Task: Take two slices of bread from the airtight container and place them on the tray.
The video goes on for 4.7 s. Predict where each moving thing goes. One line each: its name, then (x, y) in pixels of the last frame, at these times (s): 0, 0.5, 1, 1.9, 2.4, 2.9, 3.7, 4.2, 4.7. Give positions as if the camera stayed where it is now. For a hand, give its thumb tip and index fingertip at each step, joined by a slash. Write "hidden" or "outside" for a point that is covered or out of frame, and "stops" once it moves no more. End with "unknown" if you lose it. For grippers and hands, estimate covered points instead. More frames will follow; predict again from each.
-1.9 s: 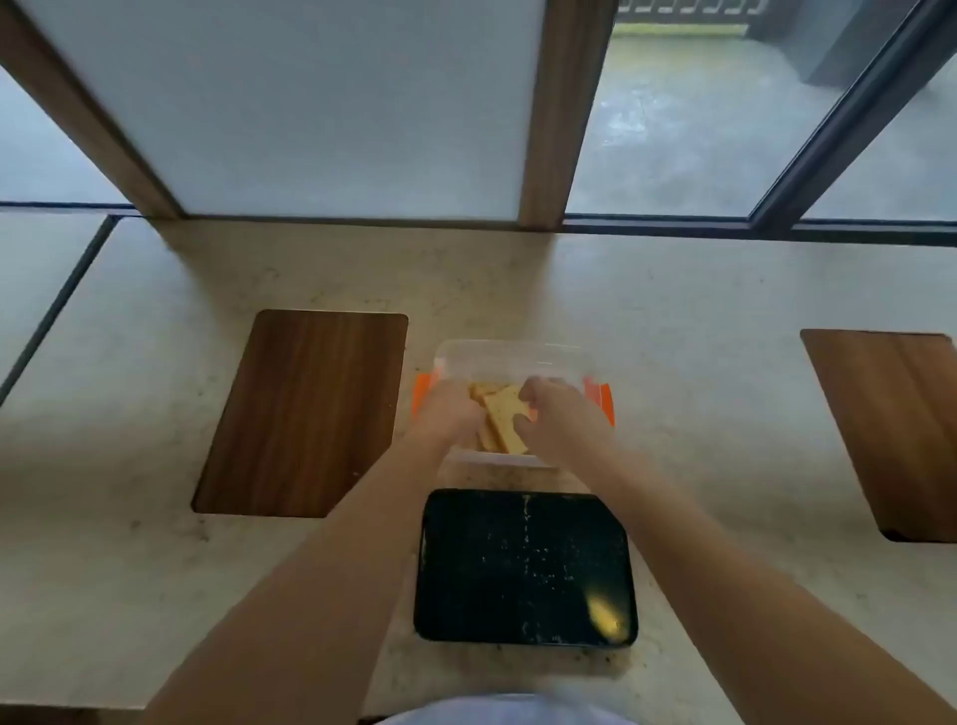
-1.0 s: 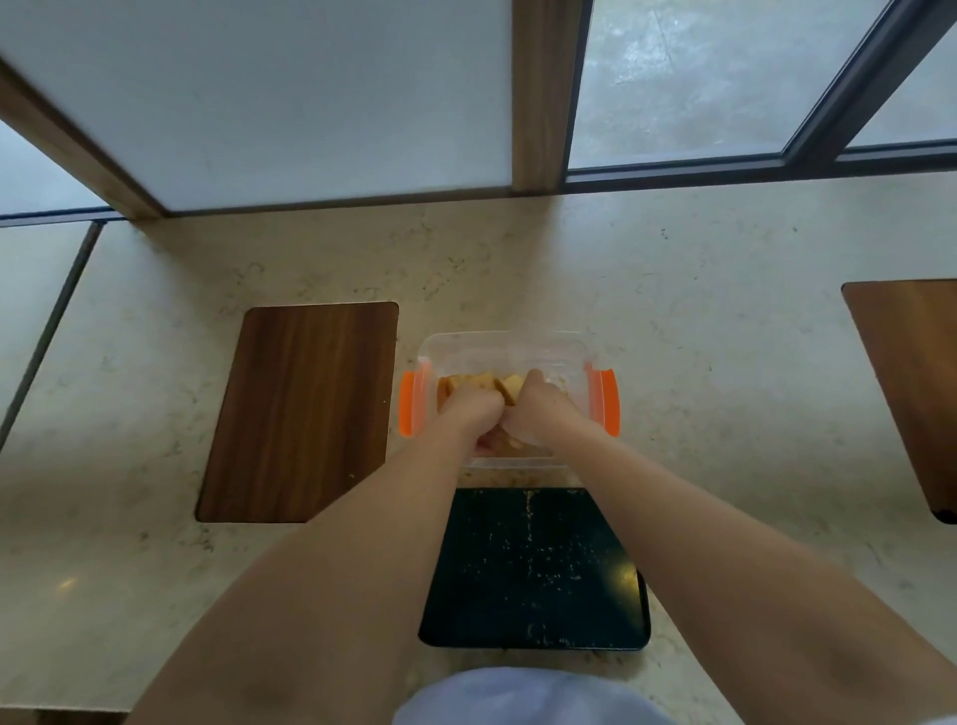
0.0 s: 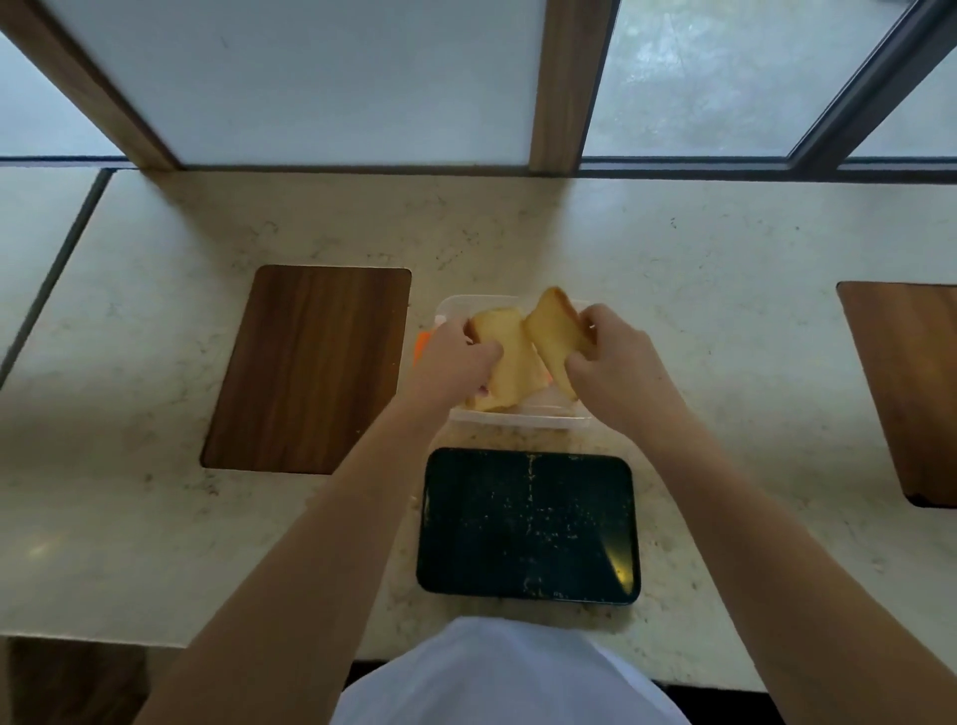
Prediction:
pale bread slice: (558, 338) (534, 512) (477, 501) (469, 492) (464, 482) (473, 483) stops
browned bread heel slice: (502, 359) (420, 502) (392, 540) (406, 530) (406, 524) (450, 518) (477, 519) (471, 537) (462, 550)
left hand: (494, 345)/(489, 336) (403, 510)/(390, 487) (376, 546)/(366, 526) (389, 532)/(379, 511) (390, 527)/(380, 504) (436, 516)/(426, 495) (438, 508)/(428, 495) (424, 528)/(435, 524) (422, 541)/(421, 528)
right hand: (574, 350)/(569, 331) (544, 512)/(538, 488) (483, 491)/(480, 481) (486, 528)/(492, 474) (485, 518)/(486, 459) (452, 589)/(460, 495) (501, 523)/(498, 494) (494, 533)/(504, 516) (489, 540)/(502, 523)

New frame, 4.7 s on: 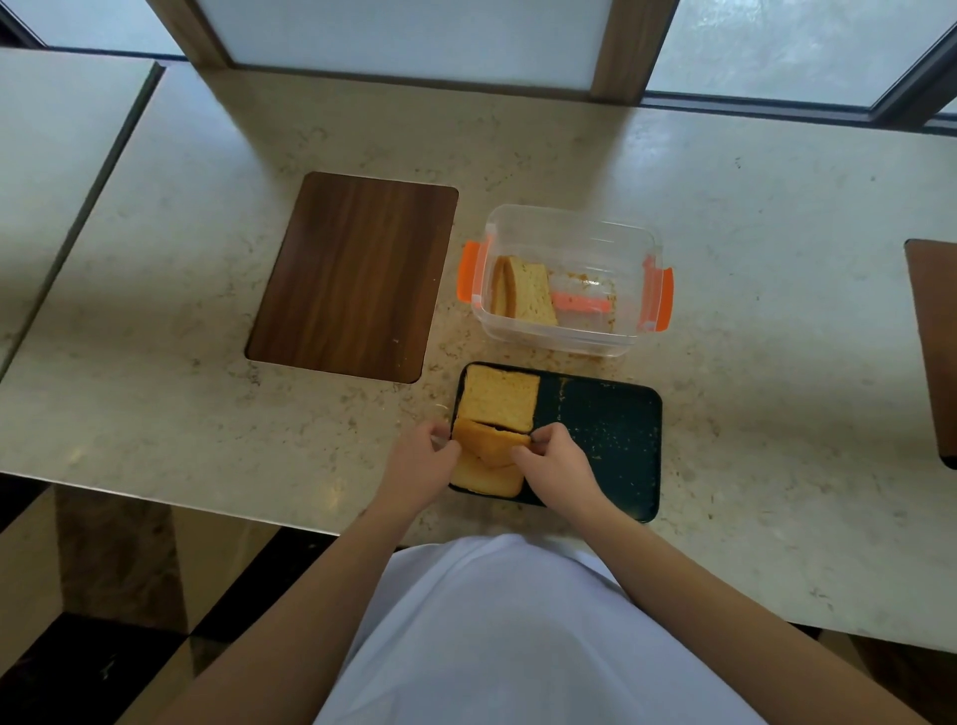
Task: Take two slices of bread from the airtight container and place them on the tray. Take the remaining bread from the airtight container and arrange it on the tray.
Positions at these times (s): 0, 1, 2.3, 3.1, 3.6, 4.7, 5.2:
pale bread slice: (531, 292) (531, 292) (566, 300) (580, 288) (591, 264) (604, 442) (617, 422)
pale bread slice: (501, 287) hidden (553, 257) (534, 303) (552, 269) (533, 439) (543, 429)
left hand: (453, 442)/(452, 432) (538, 291)/(522, 263) (559, 266)/(540, 285) (546, 287)/(515, 272) (549, 254)/(545, 243) (528, 425)/(521, 408) (540, 412)/(530, 395)
right hand: (517, 448)/(531, 435) (547, 316)/(542, 314) (560, 291)/(556, 297) (579, 292)/(574, 309) (589, 263)/(588, 275) (606, 453)/(610, 435) (644, 429)/(630, 400)

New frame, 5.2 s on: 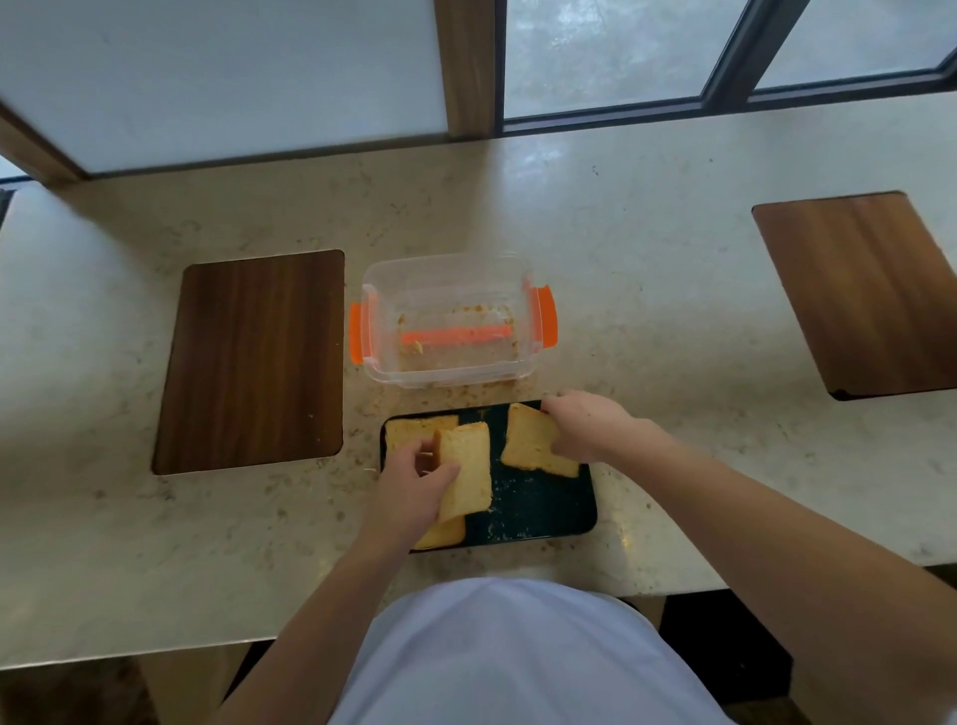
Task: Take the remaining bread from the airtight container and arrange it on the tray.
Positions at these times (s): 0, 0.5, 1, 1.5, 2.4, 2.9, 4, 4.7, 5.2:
pale bread slice: (465, 469) (479, 460) (478, 462) (475, 466) (522, 483) (550, 470) (549, 507) (541, 502) (541, 502)
left hand: (455, 456)/(444, 440) (468, 446)/(462, 435) (467, 446)/(462, 436) (460, 448)/(458, 435) (500, 459)/(493, 444) (523, 474)/(513, 456) (507, 495)/(505, 504) (385, 473)/(382, 471) (400, 457)/(387, 439)
right hand: (565, 441)/(548, 415) (562, 471)/(541, 417) (570, 457)/(537, 406) (557, 454)/(526, 406) (540, 483)/(541, 468) (564, 452)/(572, 441) (580, 490)/(587, 484) (441, 458)/(462, 423) (444, 455)/(464, 425)

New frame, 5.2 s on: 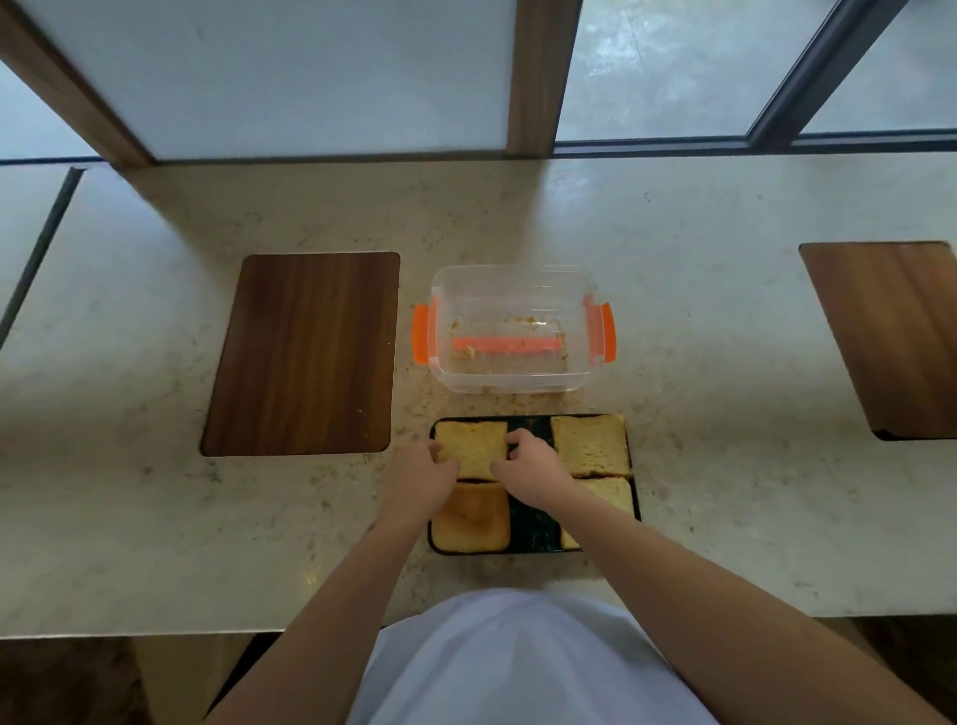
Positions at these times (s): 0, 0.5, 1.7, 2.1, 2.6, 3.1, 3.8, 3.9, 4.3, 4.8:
pale bread slice: (471, 450) (492, 450) (499, 449) (499, 449) (500, 445) (499, 447) (481, 448) stops
browned bread heel slice: (471, 517) (471, 517) (500, 523) (510, 524) (496, 522) stops
left hand: (452, 458)/(436, 439) (472, 453)/(459, 439) (471, 485)/(468, 480) (472, 478)/(460, 465) (488, 455)/(465, 433) (489, 459)/(468, 439) (471, 459)/(444, 438) (470, 461)/(444, 439) (468, 464)/(439, 438) (563, 447)/(536, 416)
right hand: (492, 461)/(509, 433) (515, 461)/(528, 435) (516, 504)/(520, 494) (528, 497)/(534, 496) (526, 467)/(542, 445) (516, 475)/(532, 458) (498, 476)/(509, 466) (497, 476)/(509, 467) (503, 475)/(513, 469) (597, 443)/(607, 423)

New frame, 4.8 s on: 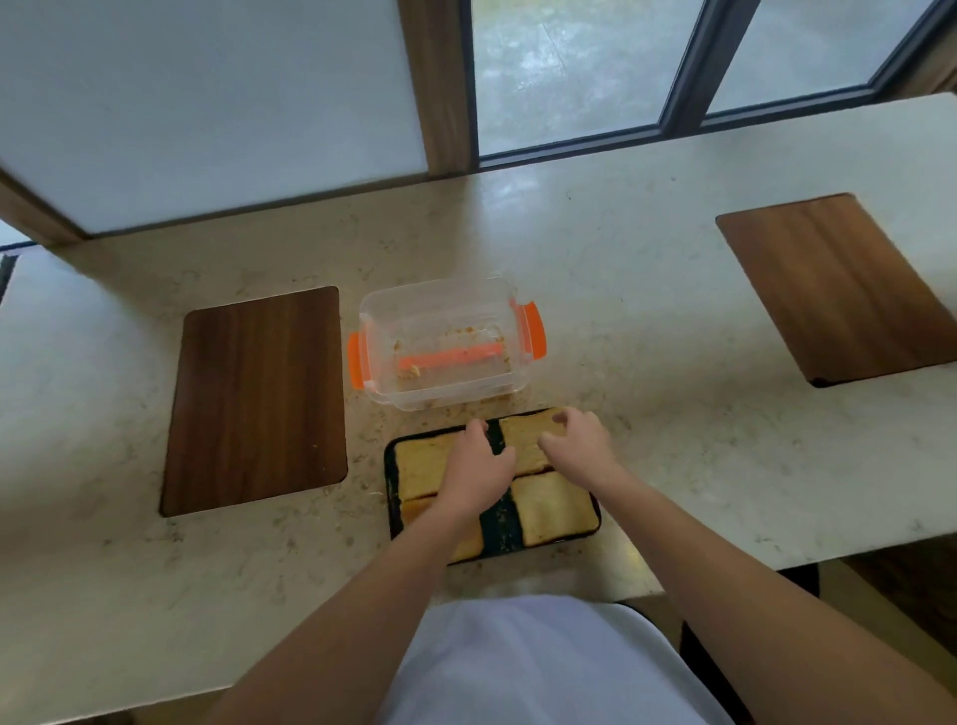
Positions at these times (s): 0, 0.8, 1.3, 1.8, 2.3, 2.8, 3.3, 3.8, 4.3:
pale bread slice: (531, 441) (537, 435) (509, 444) (507, 448) (507, 448) (507, 448) (506, 446) (515, 442) (529, 441)
pale bread slice: (555, 505) (555, 505) (555, 505) (552, 505) (535, 509) (523, 513) (536, 513) stops
left hand: (509, 446)/(483, 421) (529, 440)/(504, 422) (503, 444)/(481, 432) (531, 504)/(510, 486) (525, 510)/(514, 507) (504, 481)/(486, 468) (506, 466)/(481, 451) (519, 462)/(505, 459) (536, 460)/(526, 463)
right hand: (544, 437)/(554, 416) (547, 443)/(562, 422) (518, 447)/(534, 429) (574, 482)/(582, 466) (549, 491)/(561, 472) (542, 487)/(554, 487) (528, 466)/(542, 442) (535, 463)/(545, 446) (552, 462)/(561, 452)

